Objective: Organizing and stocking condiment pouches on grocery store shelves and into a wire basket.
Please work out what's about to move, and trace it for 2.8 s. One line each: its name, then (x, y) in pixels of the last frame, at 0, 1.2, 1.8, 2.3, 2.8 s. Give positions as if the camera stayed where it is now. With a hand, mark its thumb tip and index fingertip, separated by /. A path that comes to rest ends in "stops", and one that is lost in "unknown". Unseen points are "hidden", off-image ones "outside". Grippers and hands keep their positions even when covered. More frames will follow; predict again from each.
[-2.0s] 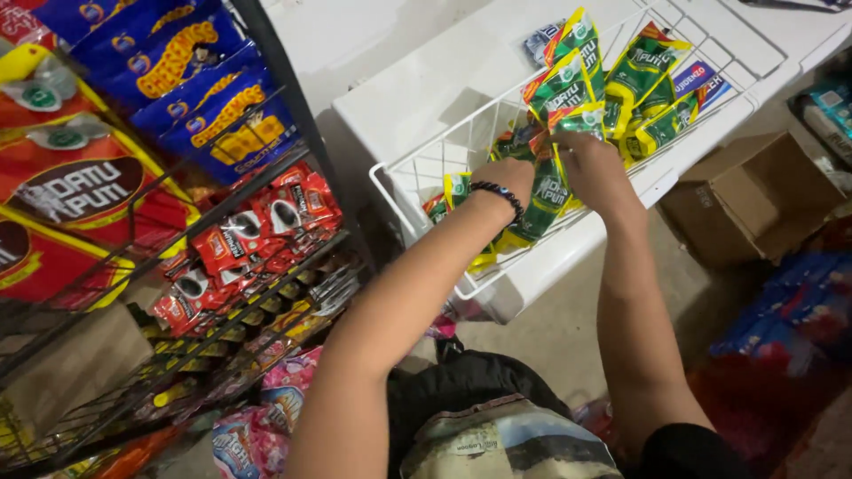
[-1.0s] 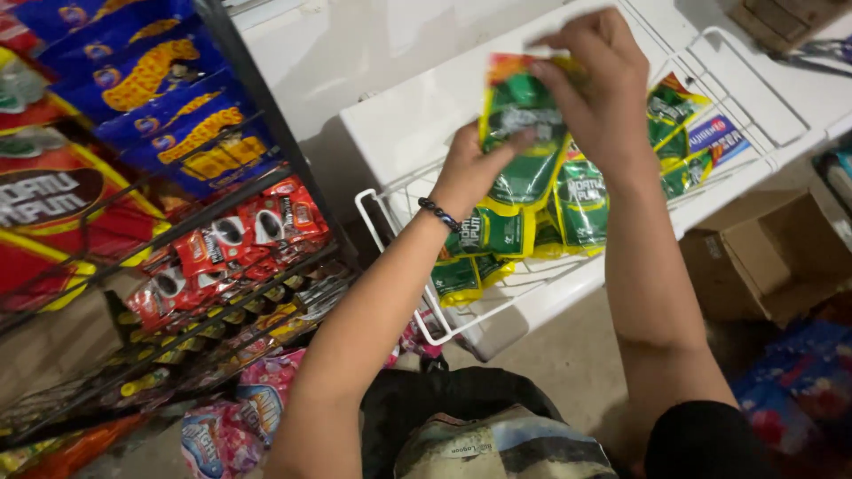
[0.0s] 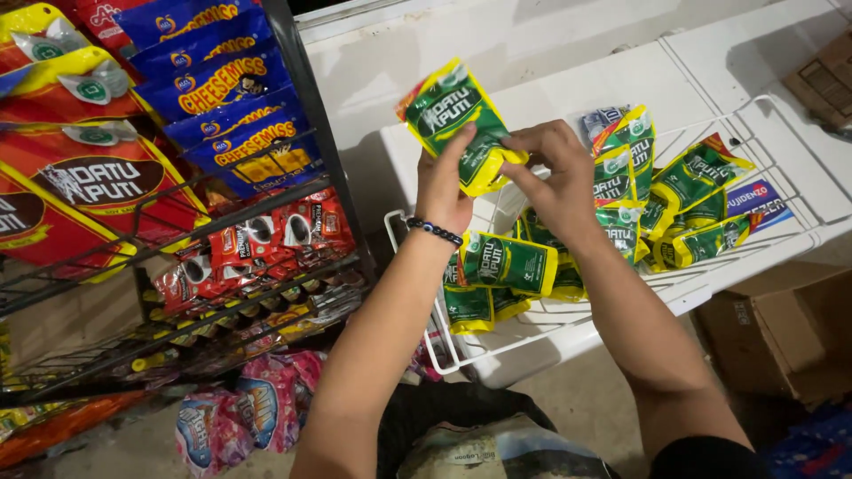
green Datu Puti pouch: (459, 126) (446, 100) (591, 170) (535, 149) (526, 149)
left hand: (469, 129)/(466, 118) (476, 125)/(456, 101) (569, 191)/(580, 129) (540, 161)/(533, 127) (517, 152)/(522, 107)
right hand: (502, 167)/(509, 138) (526, 143)/(509, 150) (571, 149)/(544, 151) (569, 120)/(535, 129) (558, 123)/(533, 129)

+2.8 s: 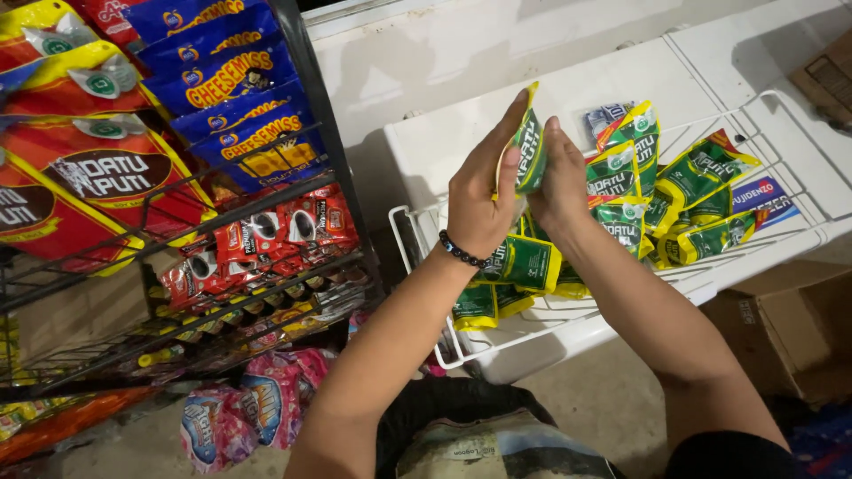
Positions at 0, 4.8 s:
green Datu Puti pouch: (526, 146) (50, 138)
left hand: (515, 148)/(521, 104) (98, 192)/(20, 150)
right hand: (558, 122)/(534, 127) outside

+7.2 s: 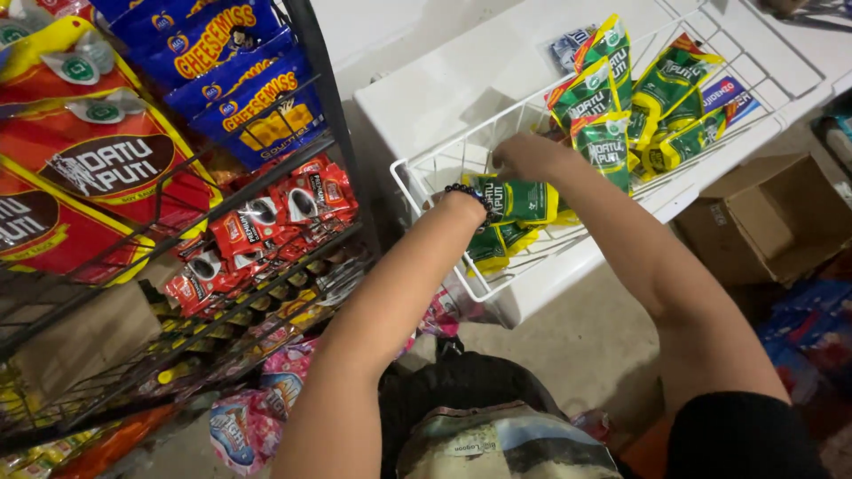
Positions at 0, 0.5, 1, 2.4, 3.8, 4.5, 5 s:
green Datu Puti pouch: (514, 201) (519, 203) (514, 115) (441, 98) hidden hidden (442, 344)
left hand: (492, 181)/(490, 179) (470, 193)/(466, 191) (504, 124)/(489, 112) (463, 107)/(467, 90) (505, 84)/(495, 80) (550, 176)/(530, 147) (506, 272)/(485, 240)
right hand: (500, 183)/(499, 169) (500, 192)/(508, 176) (531, 99)/(529, 90) (540, 84)/(550, 52) unknown

